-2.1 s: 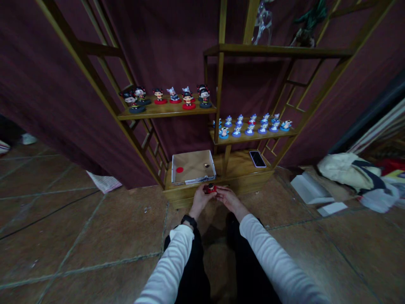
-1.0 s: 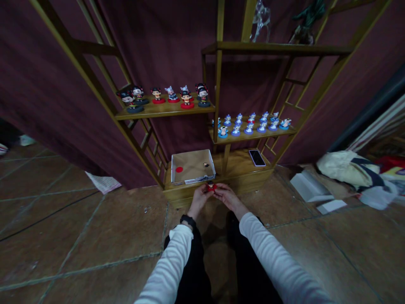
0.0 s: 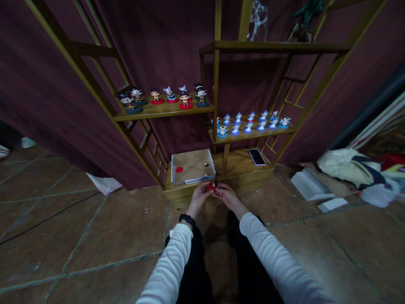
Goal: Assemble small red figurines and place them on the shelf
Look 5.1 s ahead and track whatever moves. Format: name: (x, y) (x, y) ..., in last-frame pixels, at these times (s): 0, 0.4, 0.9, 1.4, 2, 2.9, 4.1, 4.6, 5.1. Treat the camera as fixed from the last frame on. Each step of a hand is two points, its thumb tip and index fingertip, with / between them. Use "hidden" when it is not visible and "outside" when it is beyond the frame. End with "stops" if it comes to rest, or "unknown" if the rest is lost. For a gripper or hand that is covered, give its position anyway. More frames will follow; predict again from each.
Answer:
left hand: (213, 192)/(211, 183) (211, 189)/(211, 183) (209, 187)/(211, 185) (208, 187)/(210, 186) (207, 185)/(209, 185) (210, 188)/(211, 185) (213, 190)/(214, 186) (213, 190)/(214, 187) (216, 195)/(215, 188)

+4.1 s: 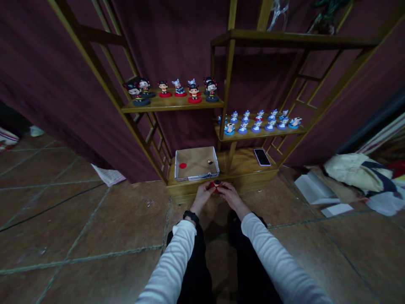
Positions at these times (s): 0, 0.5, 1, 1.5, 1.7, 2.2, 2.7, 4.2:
small figurine with red base: (216, 186) (216, 187) (216, 187) (220, 192) (220, 191) (223, 190) (222, 190) (216, 198)
left hand: (217, 188)/(218, 184) (217, 188)/(218, 185) (220, 194)/(219, 187) (220, 196)/(222, 187) (221, 197)/(222, 188) (217, 194)/(220, 187) (217, 196)/(220, 189) (217, 202)/(216, 195)
right hand: (218, 188)/(220, 186) (218, 189)/(219, 187) (220, 188)/(221, 187) (223, 195)/(223, 189) (222, 195)/(223, 189) (222, 196)/(222, 188) (221, 197)/(222, 189) (220, 201)/(220, 196)

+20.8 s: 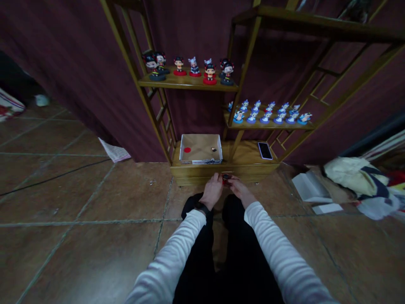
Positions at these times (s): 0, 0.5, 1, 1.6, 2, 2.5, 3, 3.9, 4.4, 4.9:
small figurine with red base: (226, 179) (226, 179) (226, 180) (220, 178) (218, 177) (221, 176) (220, 177) (216, 178) (216, 178) (219, 177)
left hand: (221, 184)/(223, 178) (220, 185)/(222, 178) (220, 185)/(222, 177) (221, 183)/(221, 178) (221, 183)/(219, 175) (221, 180)/(216, 175) (217, 178)/(216, 175) stops

